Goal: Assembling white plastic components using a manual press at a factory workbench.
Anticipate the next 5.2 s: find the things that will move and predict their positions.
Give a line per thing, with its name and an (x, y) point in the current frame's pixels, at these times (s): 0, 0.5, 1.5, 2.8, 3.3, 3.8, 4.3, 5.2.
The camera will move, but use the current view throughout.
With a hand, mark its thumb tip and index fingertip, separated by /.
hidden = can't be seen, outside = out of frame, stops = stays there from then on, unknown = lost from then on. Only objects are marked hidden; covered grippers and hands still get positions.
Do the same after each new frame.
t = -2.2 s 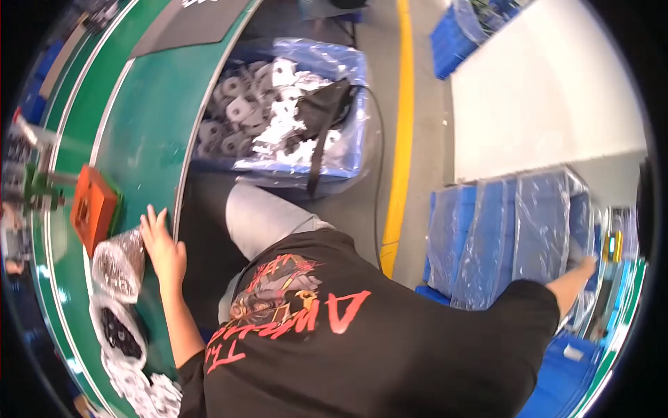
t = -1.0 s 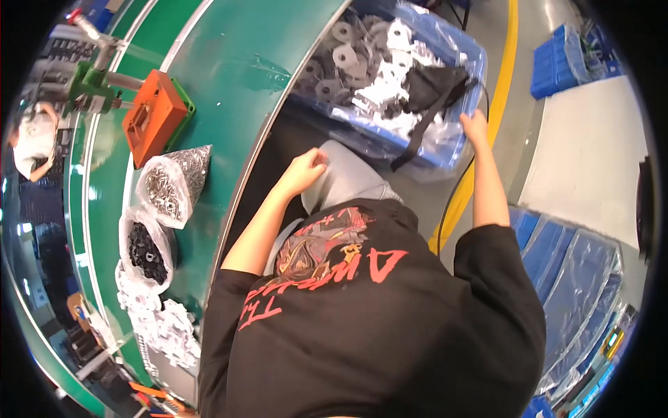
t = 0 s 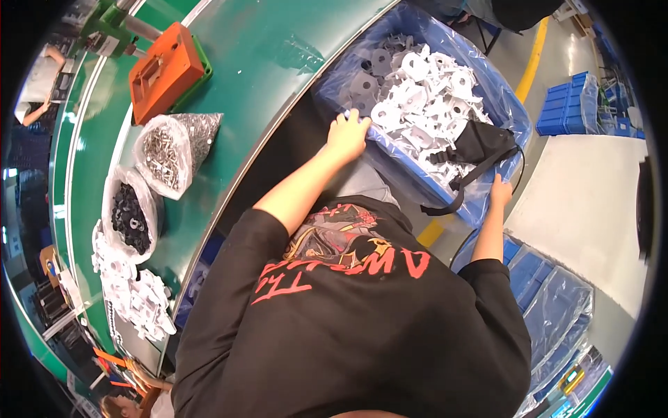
blue plastic-lined bin of white parts: (423, 117) (428, 118) (415, 96) (427, 99) stops
left hand: (357, 139)/(363, 119) (339, 111)/(338, 100) (327, 108)/(335, 88) (381, 80)/(371, 75) (387, 86)/(366, 64) (389, 84)/(369, 71) (389, 79)/(371, 70) (386, 80)/(375, 83)
right hand: (497, 172)/(501, 179) (498, 169)/(500, 181) (483, 136)/(487, 150) (448, 69)/(464, 75) (449, 70)/(451, 81) (448, 79)/(453, 78) (449, 83)/(456, 87) (436, 78)/(437, 84)

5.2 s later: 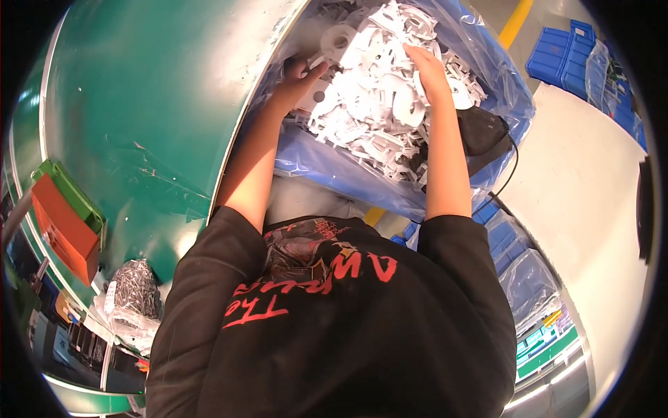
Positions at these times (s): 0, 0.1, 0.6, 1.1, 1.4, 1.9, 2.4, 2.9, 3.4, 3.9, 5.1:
large bunch of white plastic housings: (374, 68) (368, 64) (365, 66) (370, 72) (374, 64) (478, 75) hidden (117, 18) (130, 26) (141, 48) (154, 60)
left hand: (325, 62)/(312, 55) (321, 57)/(310, 55) (334, 58)/(325, 51) (346, 58)/(341, 53) (354, 68)/(350, 59) (482, 172)/(461, 59) unknown
right hand: (404, 44)/(404, 45) (403, 39)/(406, 40) (395, 38)/(394, 38) (398, 43)/(393, 40) (418, 51)/(413, 45) (542, 97)/(537, 68) unknown

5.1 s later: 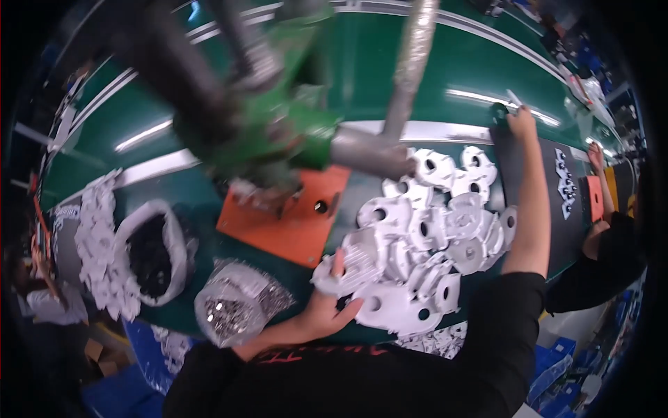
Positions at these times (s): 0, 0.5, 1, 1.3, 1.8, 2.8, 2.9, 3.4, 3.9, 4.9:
large bunch of white plastic housings: (417, 240) (423, 220) (427, 224) (434, 215) (407, 247) (416, 246) stops
left hand: (359, 301)/(338, 252) (374, 288)/(357, 239) (358, 239)/(381, 222) (382, 248)/(391, 233) (378, 298)/(370, 273) (396, 307)/(396, 280) (395, 308)/(393, 282) (390, 311)/(396, 285) (391, 311)/(396, 281) (400, 308)/(394, 289)
right hand: (509, 113)/(516, 109) (468, 209)/(468, 193) (441, 305)/(445, 288) (453, 281)/(489, 262) (495, 293)/(506, 282) (426, 330)/(424, 335) (427, 335)/(420, 337) (417, 332)/(418, 330) (418, 344)/(427, 352) (412, 322)/(419, 322)

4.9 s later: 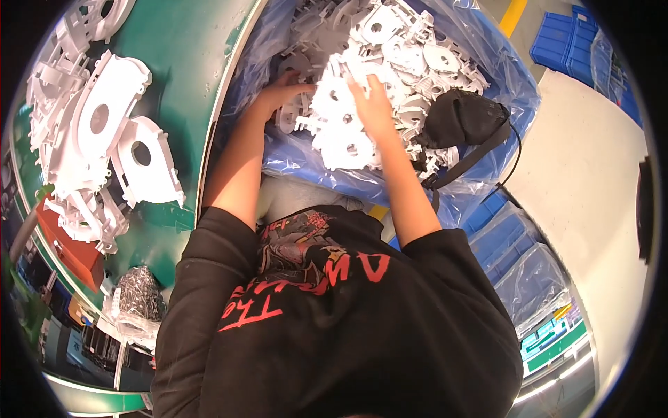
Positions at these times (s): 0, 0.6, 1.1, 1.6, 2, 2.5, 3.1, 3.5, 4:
small bunch of white plastic housings: (336, 113) (331, 120) (349, 94) hidden hidden (35, 140) (40, 152) stops
white round ribbed housing with prongs: hidden hidden hidden (139, 186) (139, 186) (139, 186) (139, 186) (138, 161) (186, 53)
left hand: (312, 85)/(296, 72) (318, 75)/(297, 74) (352, 67)/(342, 60) unknown
right hand: (343, 83)/(363, 70) (321, 77)/(364, 69) (367, 61)/(382, 60) unknown

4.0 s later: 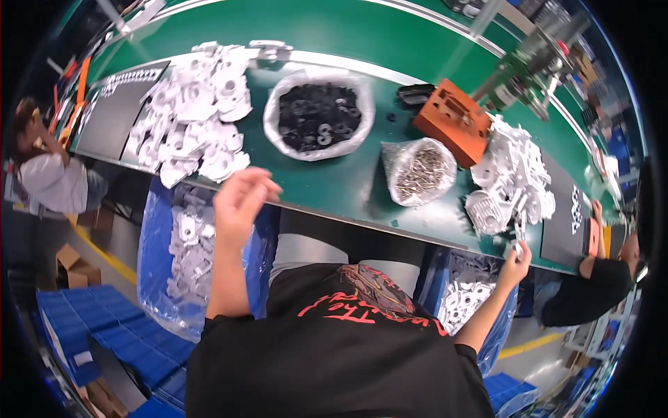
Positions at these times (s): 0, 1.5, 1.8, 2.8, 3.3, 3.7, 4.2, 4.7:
white round ribbed housing with prongs: (518, 246) (398, 195) (418, 172) (389, 180) (425, 194) (430, 198) (420, 218) (448, 172)
white plastic cover with tube: hidden (376, 212) (381, 179) (369, 165) (408, 195) (413, 198) (419, 206) (449, 162)
left hand: (263, 189)/(266, 172) (359, 196)/(361, 134) (397, 220)/(388, 173) (379, 195)/(385, 176) (403, 208)/(403, 160) (393, 229)/(407, 169) (411, 239)/(404, 180) (419, 183)/(422, 161)
right hand: (514, 250)/(519, 241) (413, 193)/(400, 174) (431, 181)/(435, 144) (416, 192)/(424, 164) (434, 212)/(427, 159) (423, 224)/(422, 158) (466, 197)/(411, 169) (485, 156)/(430, 143)

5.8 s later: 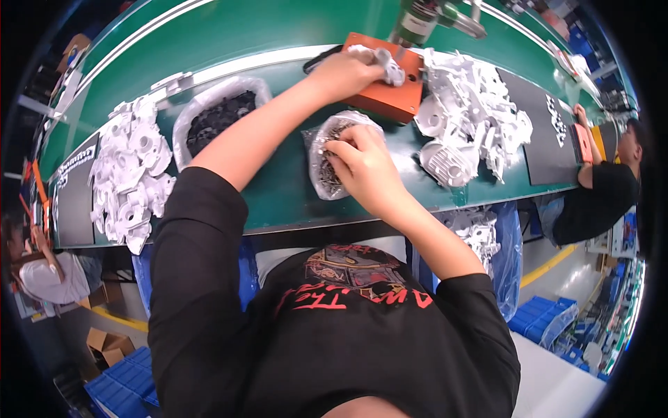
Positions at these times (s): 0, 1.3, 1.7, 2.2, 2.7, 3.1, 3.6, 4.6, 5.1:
small black plastic ring: hidden (316, 41) (383, 50) (391, 68) stops
small metal pin: (327, 149) (406, 116) (434, 133) (412, 109) (401, 64) (397, 63) (397, 66) (393, 67) hidden
metal press lever with red knob: (477, 9) hidden hidden hidden hidden hidden hidden outside (449, 37)
left hand: (373, 75)/(376, 72) (314, 43)/(306, 45) (384, 50)/(380, 49) (386, 59)/(381, 53) (380, 89)/(375, 65) (381, 103)/(374, 75) stops
right hand: (335, 157)/(330, 147) (406, 121)/(409, 115) (434, 139)/(438, 129) (413, 112)/(418, 108) (403, 61)/(408, 61) (397, 60)/(403, 58) (403, 73)/(400, 63) unknown

